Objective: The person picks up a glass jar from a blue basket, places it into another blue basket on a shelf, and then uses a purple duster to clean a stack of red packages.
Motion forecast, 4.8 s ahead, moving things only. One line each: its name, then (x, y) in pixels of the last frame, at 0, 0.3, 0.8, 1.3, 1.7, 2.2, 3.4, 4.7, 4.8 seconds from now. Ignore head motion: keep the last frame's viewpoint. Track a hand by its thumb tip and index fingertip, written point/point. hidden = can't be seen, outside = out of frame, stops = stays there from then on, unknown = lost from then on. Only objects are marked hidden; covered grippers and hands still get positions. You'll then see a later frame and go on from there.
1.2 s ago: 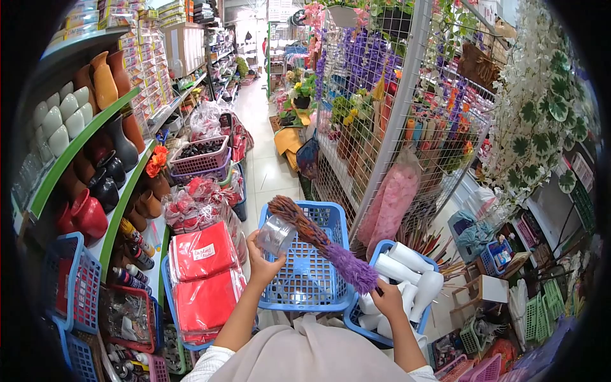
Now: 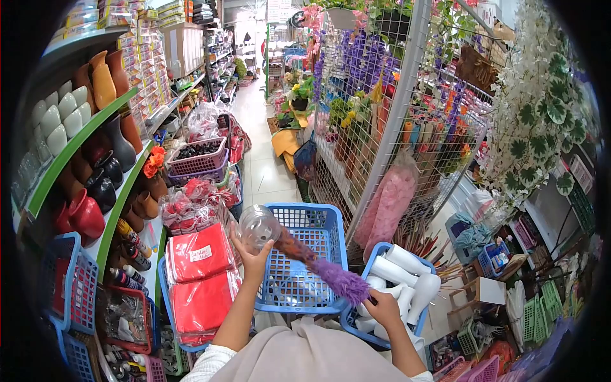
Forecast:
clear glass jar: (259, 227) (266, 230) (263, 224) (272, 231) (284, 224) (280, 228) (252, 255) outside outside
purple and brown feather duster: (320, 266) (338, 245) (318, 251) (307, 252) (300, 254) (312, 240) (300, 222) (282, 234) (282, 234)
left hand: (272, 242)/(236, 223) (265, 245)/(255, 226) (248, 224)/(263, 218) (252, 216)/(279, 213) (263, 222)/(284, 216) (259, 219)/(290, 221) (225, 251)/(258, 249) outside outside
right hand: (364, 299)/(366, 291) (368, 293)/(371, 287) (351, 299)/(353, 293) (349, 295)/(352, 288) (346, 294)/(348, 288) (350, 289)/(353, 285) (335, 262)/(340, 259) outside outside

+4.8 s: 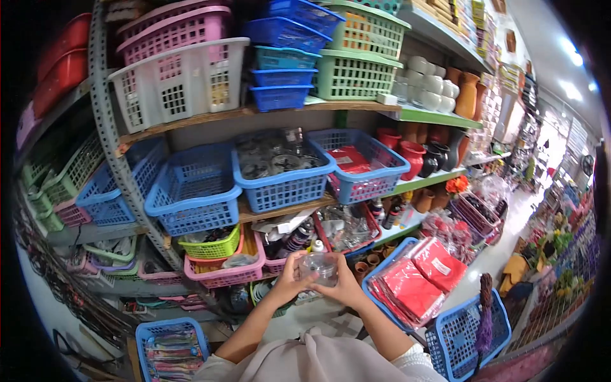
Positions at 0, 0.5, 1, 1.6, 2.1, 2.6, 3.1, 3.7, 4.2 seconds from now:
clear glass jar: (318, 268) (323, 162) (302, 143) (300, 144) hidden hidden hidden hidden hidden
purple and brown feather duster: (485, 316) (485, 316) (485, 316) (485, 316) (485, 316) (485, 316) (485, 316) (483, 316) (490, 300)
left hand: (317, 275)/(307, 253) (265, 173)/(261, 165) (271, 162)/(260, 155) (274, 164)/(261, 156) (300, 162)/(302, 155) (384, 239)/(389, 233) (416, 280)/(421, 278) (438, 285)/(438, 283) (448, 292)/(448, 277)
right hand: (313, 287)/(327, 256) (315, 171)/(334, 156) (297, 156)/(312, 136) (298, 156)/(312, 134) (336, 166)/(337, 157) (393, 246)/(394, 245) (442, 311)/(440, 311) (476, 355)/(482, 355) (478, 338)/(479, 341)

